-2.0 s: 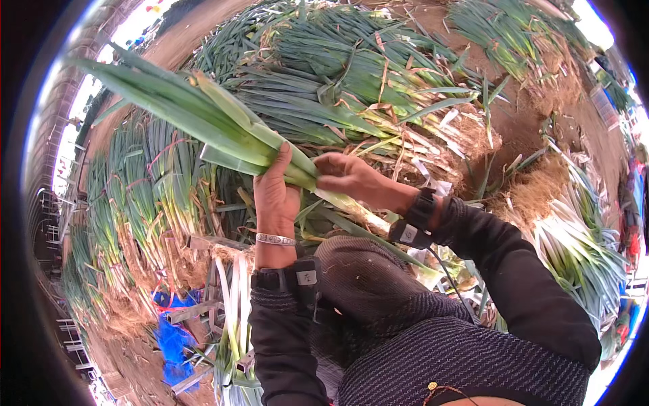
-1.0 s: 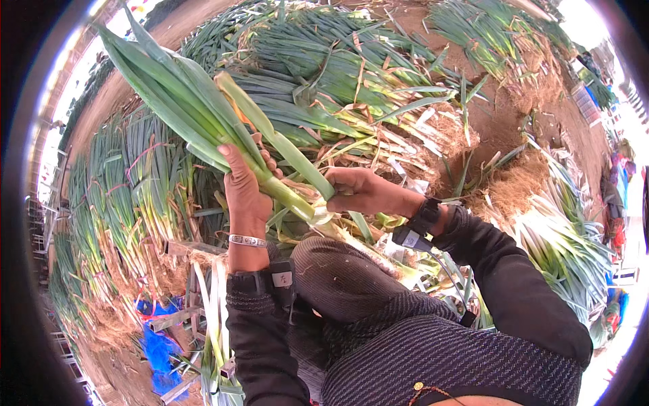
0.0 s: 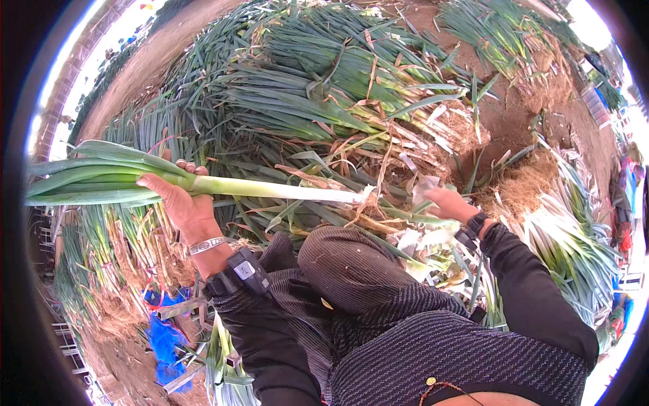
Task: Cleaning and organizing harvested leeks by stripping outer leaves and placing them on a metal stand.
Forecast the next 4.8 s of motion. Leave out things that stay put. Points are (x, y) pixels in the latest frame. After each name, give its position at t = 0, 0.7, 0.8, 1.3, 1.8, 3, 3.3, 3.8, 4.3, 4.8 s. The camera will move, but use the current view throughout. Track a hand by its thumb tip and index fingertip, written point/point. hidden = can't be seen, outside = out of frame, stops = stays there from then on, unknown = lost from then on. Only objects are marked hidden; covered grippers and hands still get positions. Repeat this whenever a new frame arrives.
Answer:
large leek with long white stalk: (201, 185) (206, 185) (209, 185) (211, 181) (212, 182) (258, 153) (256, 161) (236, 174) (215, 184) (217, 185)
left hand: (138, 182)/(169, 151) (152, 176)/(176, 166) (153, 175)/(177, 166) (153, 176)/(176, 169) (163, 173)/(192, 173) (246, 146)/(240, 137) (244, 135)/(252, 128) (206, 148)/(216, 137) (182, 161)/(191, 150) (184, 162)/(193, 155)
right hand: (428, 210)/(425, 197) (353, 191)/(353, 182) (353, 189)/(356, 182) (355, 194)/(353, 186) (351, 181)/(352, 174) (305, 171)/(301, 141) (280, 180)/(281, 156) (339, 202)/(340, 190) (329, 190)/(327, 184) (327, 176)/(317, 179)

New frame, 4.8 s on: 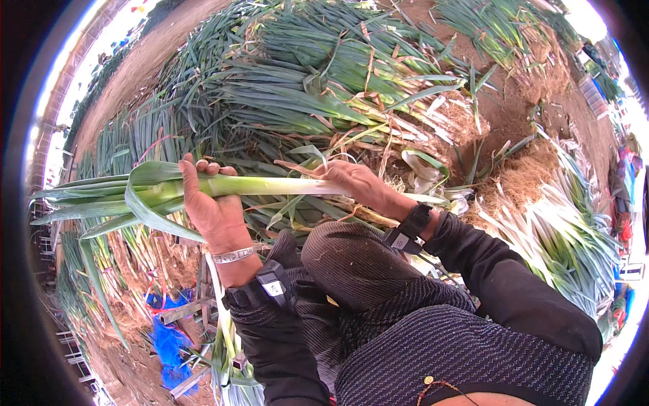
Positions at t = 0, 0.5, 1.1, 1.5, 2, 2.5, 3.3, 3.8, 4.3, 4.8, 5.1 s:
large leek with long white stalk: (215, 186) (245, 182) (221, 187) (214, 191) (213, 195) stops
left hand: (180, 163)/(189, 155) (214, 152)/(225, 140) (174, 167)/(193, 142) (163, 175)/(177, 151) (159, 180)/(174, 156) (161, 177)/(175, 156) (153, 188)/(165, 175) (150, 189)/(162, 178) (148, 191)/(157, 185) (161, 188)/(172, 192) (159, 192)/(171, 195)
right hand: (327, 171)/(317, 175) (292, 165)/(293, 190) (339, 192)/(326, 185) (325, 200)/(320, 192) (316, 182)/(314, 192) (329, 187)/(313, 181) (341, 185)/(341, 182) (373, 159)/(369, 167) (377, 178)/(376, 165) (359, 169)/(361, 159) (361, 168)/(362, 161)

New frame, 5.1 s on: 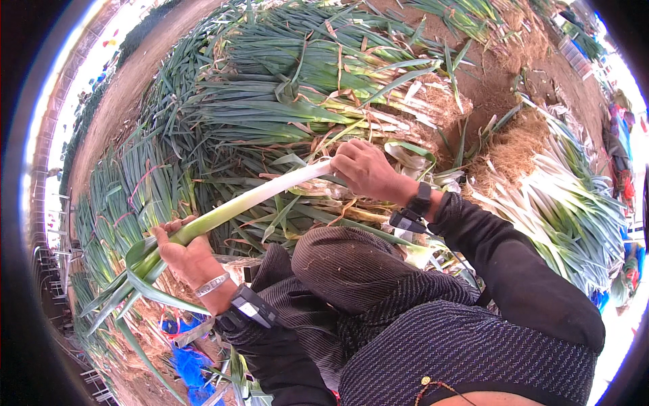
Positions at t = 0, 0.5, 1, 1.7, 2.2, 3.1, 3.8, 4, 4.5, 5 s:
left hand: (151, 227)/(163, 228) (143, 227)/(154, 224) (136, 236)/(144, 219) (137, 236)/(146, 208) (137, 247)/(147, 221) (144, 236)/(155, 206) (141, 240)/(151, 212) (142, 241)/(152, 210) (141, 239)/(153, 212) (134, 248)/(145, 222)
right hand: (340, 172)/(339, 164) (359, 150)/(355, 133) (350, 166)/(348, 156) (297, 199)/(283, 164) (331, 181)/(334, 176) (339, 197)/(327, 198) (336, 202)/(332, 197) (336, 192)/(335, 194) (337, 199)/(338, 197) (364, 157)/(360, 166)

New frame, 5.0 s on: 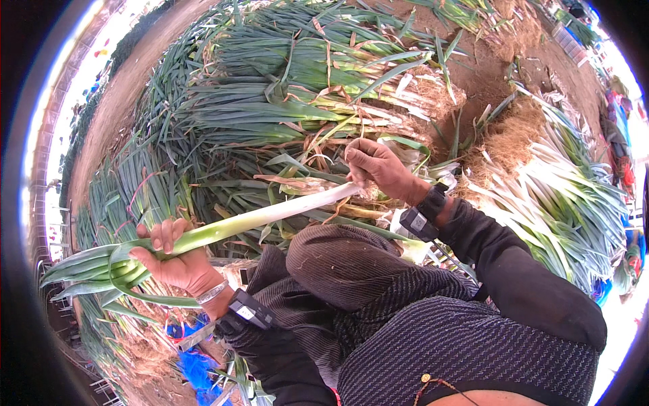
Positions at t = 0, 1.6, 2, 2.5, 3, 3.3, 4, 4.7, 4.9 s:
large leek with long white stalk: (199, 238) (198, 263) (199, 259) (214, 245) (197, 260) (193, 277) (201, 268) (204, 283) (211, 283)
left hand: (131, 255)/(140, 230) (129, 299)/(130, 261) (129, 292)/(131, 255) (135, 281)/(145, 242) (122, 307)/(125, 268) (131, 336)/(125, 297) (130, 312)/(131, 269) (135, 336)/(141, 308) (142, 339)/(151, 313)
right hand: (350, 154)/(348, 163) (343, 221)/(347, 217) (337, 209)/(337, 204) (261, 253)/(239, 216) (351, 189)/(351, 187) (369, 166)/(364, 156) (315, 220)/(315, 214) (370, 185)/(360, 172) (332, 224)/(322, 216)

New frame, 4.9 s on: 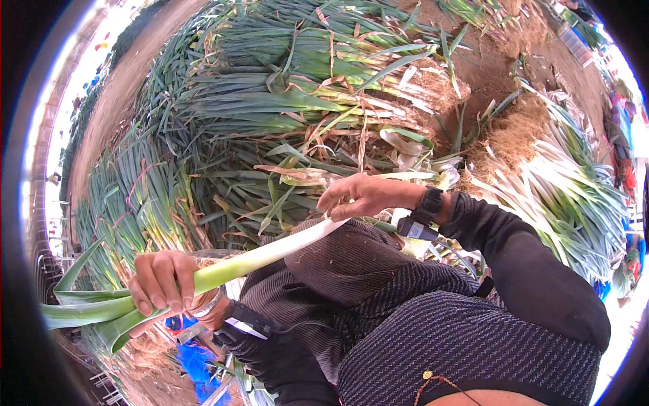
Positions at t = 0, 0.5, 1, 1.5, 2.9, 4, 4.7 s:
large leek with long white stalk: (208, 278) (211, 289) (207, 280) (192, 260) hidden hidden hidden
leek with curved white stalk: hidden hidden hidden hidden hidden (350, 216) (304, 166)
left hand: (139, 336)/(147, 310) (143, 311)/(137, 314) (139, 299)/(131, 301) (121, 292)/(126, 251) (277, 160)/(273, 145) (223, 168)/(232, 160) (260, 172)/(263, 170)
right hand: (332, 217)/(322, 209) (334, 195)/(335, 198) (368, 216)/(348, 192) (431, 179)/(429, 168) (424, 155)/(421, 145) (358, 222)/(356, 209) (342, 186)/(328, 188)

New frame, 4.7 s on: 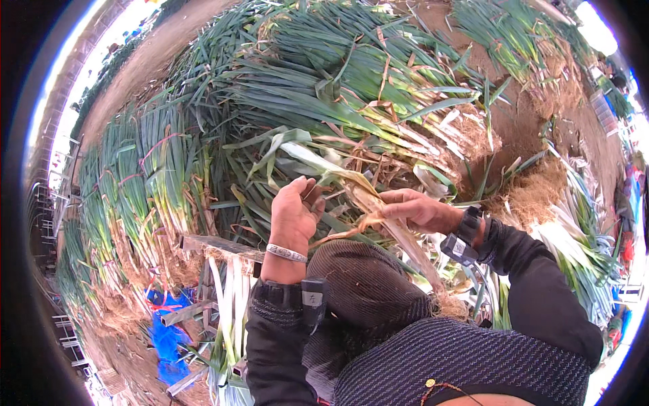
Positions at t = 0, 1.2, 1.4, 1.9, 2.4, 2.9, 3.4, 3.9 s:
leek with curved white stalk: (350, 185) (248, 182) (236, 185) (275, 179) (273, 189) (265, 188) (233, 194) (224, 198)
withered outer leek leaf: (367, 201) (350, 214) (380, 221) hidden hidden hidden hidden hidden
long green outer leek leaf: hidden (196, 133) (188, 141) (247, 117) (260, 125) (260, 128) (303, 122) (389, 208)
left hand: (299, 177)/(302, 176) (225, 163)/(218, 154) (210, 165)/(204, 156) (278, 163)/(262, 149) (267, 153)/(261, 145) (257, 155)/(253, 148) (224, 158)/(214, 155) (195, 170)/(198, 167)
right hand: (384, 214)/(366, 212) (376, 209)/(371, 200) (426, 212)/(425, 209) (300, 199)/(288, 179) (293, 192)/(285, 185) (285, 205)/(272, 181) (347, 198)/(337, 191) (432, 225)/(430, 221)

